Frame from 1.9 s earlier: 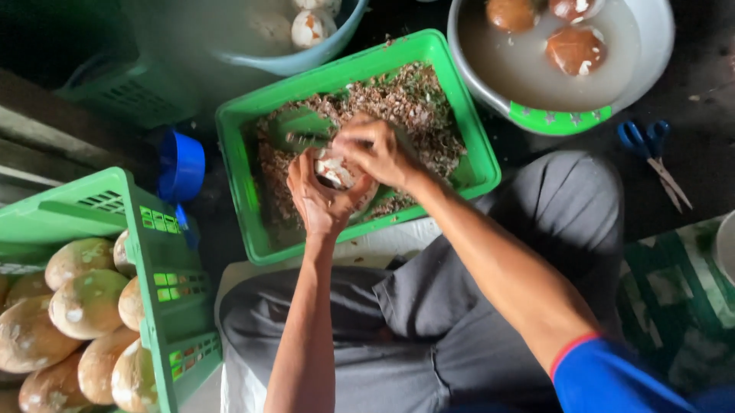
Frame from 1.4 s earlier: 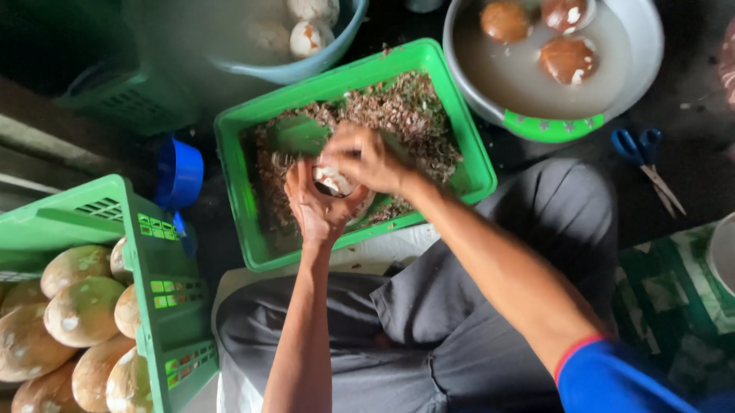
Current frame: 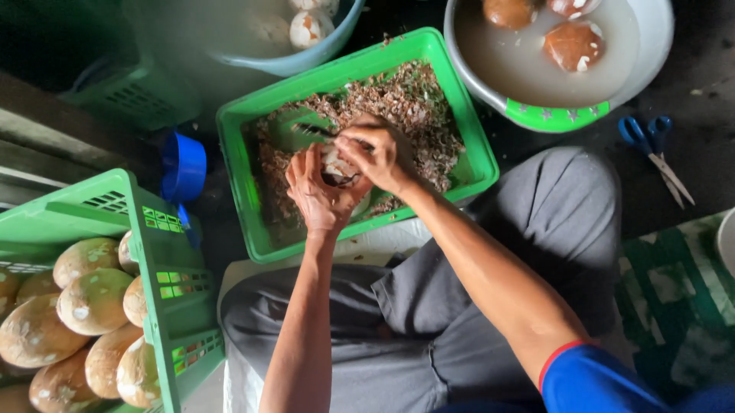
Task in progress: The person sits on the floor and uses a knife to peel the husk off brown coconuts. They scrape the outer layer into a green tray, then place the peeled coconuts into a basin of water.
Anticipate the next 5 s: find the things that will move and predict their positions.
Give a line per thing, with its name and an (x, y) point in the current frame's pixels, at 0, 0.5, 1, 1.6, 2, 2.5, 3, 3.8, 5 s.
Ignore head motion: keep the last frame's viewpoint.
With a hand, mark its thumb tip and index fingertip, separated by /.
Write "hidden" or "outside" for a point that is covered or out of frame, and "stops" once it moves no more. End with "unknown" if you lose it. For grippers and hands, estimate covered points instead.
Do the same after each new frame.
black-handled peeling knife: (333, 135) (339, 139) (354, 146) (334, 148) (329, 136) (359, 138) (357, 139) (339, 132) (352, 147)
left hand: (363, 189)/(327, 157) (364, 183)/(319, 147) (367, 196)/(325, 146) (370, 196)/(325, 145) (367, 196)/(324, 147) (368, 201)/(322, 147) (374, 202)/(319, 139) (363, 201)/(321, 146) (352, 217)/(331, 146)
right hand: (334, 155)/(335, 156) (348, 152)/(346, 146) (353, 156)/(352, 150) (340, 145)/(342, 147) (330, 140)/(330, 141) (355, 142)/(356, 146) (354, 140)/(355, 140) (335, 140)/(341, 148) (360, 149)/(353, 151)

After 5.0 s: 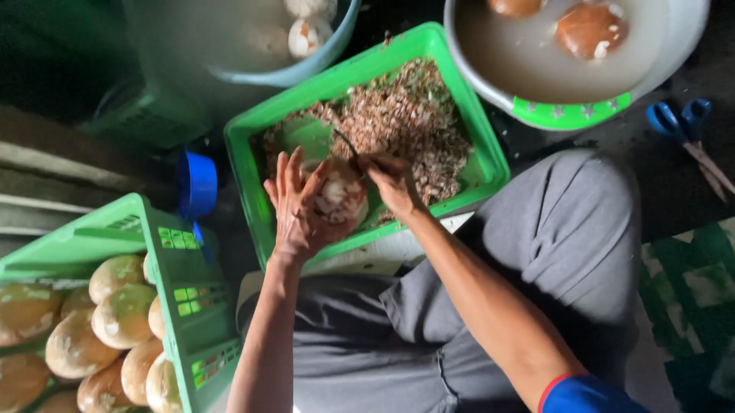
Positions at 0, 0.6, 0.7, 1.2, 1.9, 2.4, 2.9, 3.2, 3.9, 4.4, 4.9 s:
partly peeled coconut: (338, 195) (332, 194) (327, 200) (333, 190) (336, 186) (337, 196) (332, 196) (341, 177) stops
black-handled peeling knife: (354, 155) (307, 170) (296, 189) (304, 165) (326, 144) (333, 150) (320, 167) (350, 135) (369, 128) (324, 149) (330, 140)
left hand: (355, 227)/(329, 158) (361, 201)/(310, 163) (363, 197)/(307, 162) (348, 200)/(316, 171) (340, 203)/(312, 163) (337, 211)/(307, 161) (347, 206)/(305, 168) (345, 210)/(295, 153) (374, 199)/(301, 142) (368, 204)/(319, 163) (365, 201)/(317, 157)
right hand: (361, 156)/(355, 159) (315, 175)/(313, 174) (309, 178)/(309, 177) (316, 180)/(320, 178) (321, 155)/(327, 163) (326, 156)/(334, 146) (323, 162)/(332, 171) (341, 152)/(344, 155) (358, 140)/(371, 139) (328, 155)/(328, 153) (331, 152)/(333, 153)

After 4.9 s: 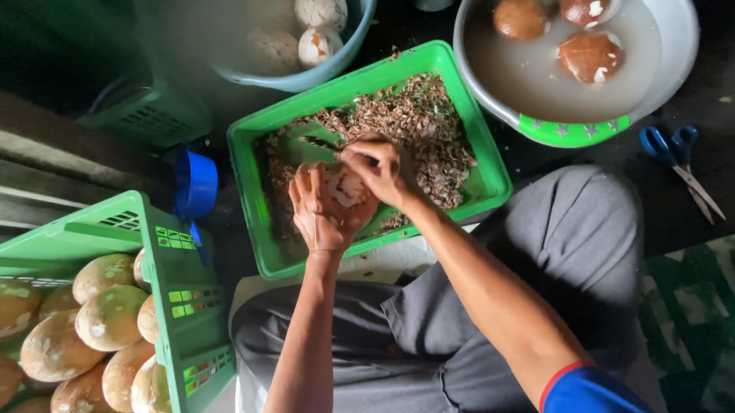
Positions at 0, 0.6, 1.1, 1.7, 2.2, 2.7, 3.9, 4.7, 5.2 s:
partly peeled coconut: (347, 193) (342, 198) (349, 191) (348, 183) (347, 185) (347, 185) (351, 182) (352, 178) (350, 186)
black-handled peeling knife: (339, 149) (342, 169) (369, 159) (361, 157) (352, 147) (326, 152) (337, 143) (354, 142) (391, 131)
right hand: (339, 162)/(341, 162) (346, 166)/(343, 172) (366, 159)/(364, 163) (363, 163)/(360, 170) (352, 158)/(352, 161) (334, 162)/(338, 163) (342, 153)/(348, 157) (348, 152)/(345, 155) (397, 128)/(389, 128)

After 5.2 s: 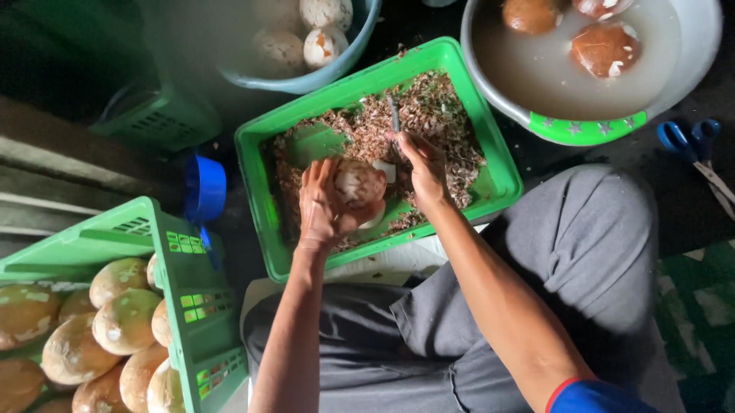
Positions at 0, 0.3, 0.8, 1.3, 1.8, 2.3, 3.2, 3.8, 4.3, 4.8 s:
black-handled peeling knife: (397, 131) (395, 130) (367, 140) (371, 152) (346, 152) (390, 143) (368, 159) (359, 170) (381, 148) (381, 155)
left hand: (374, 211)/(345, 163) (383, 224)/(348, 150) (374, 207)/(343, 150) (370, 213)/(340, 153) (375, 210)/(337, 155) (375, 212)/(337, 153) (361, 202)/(312, 159) (377, 221)/(335, 150) (354, 209)/(312, 143) (372, 219)/(339, 152)
right hand: (403, 128)/(395, 127) (400, 127)/(393, 126) (363, 151)/(364, 150) (380, 152)/(374, 152) (348, 163)/(350, 162) (394, 147)/(389, 147) (363, 168)/(363, 167) (364, 172)/(362, 173) (385, 156)/(382, 159) (378, 159)/(377, 156)

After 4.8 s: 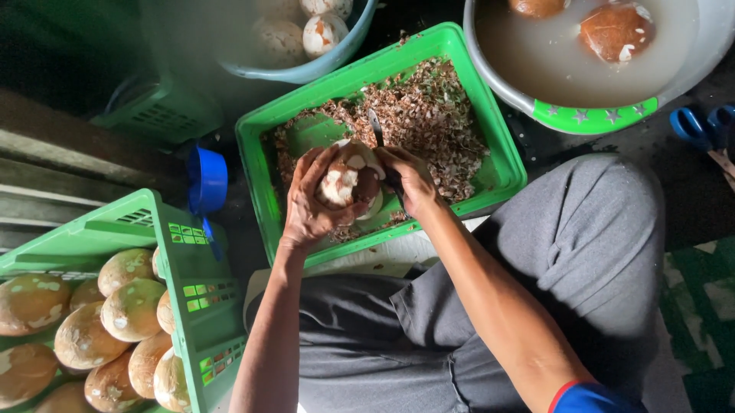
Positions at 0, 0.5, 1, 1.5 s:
partly peeled coconut: (349, 178) (345, 179) (333, 192) (336, 189)
black-handled peeling knife: (380, 147) (380, 150) (307, 200) (309, 191)
left hand: (369, 212)/(336, 145) (368, 184)/(308, 155) (359, 184)/(311, 160) (362, 185)/(313, 162)
right hand: (377, 151)/(377, 148) (376, 158)/(381, 153) (324, 190)/(318, 186) (321, 175)/(323, 175)

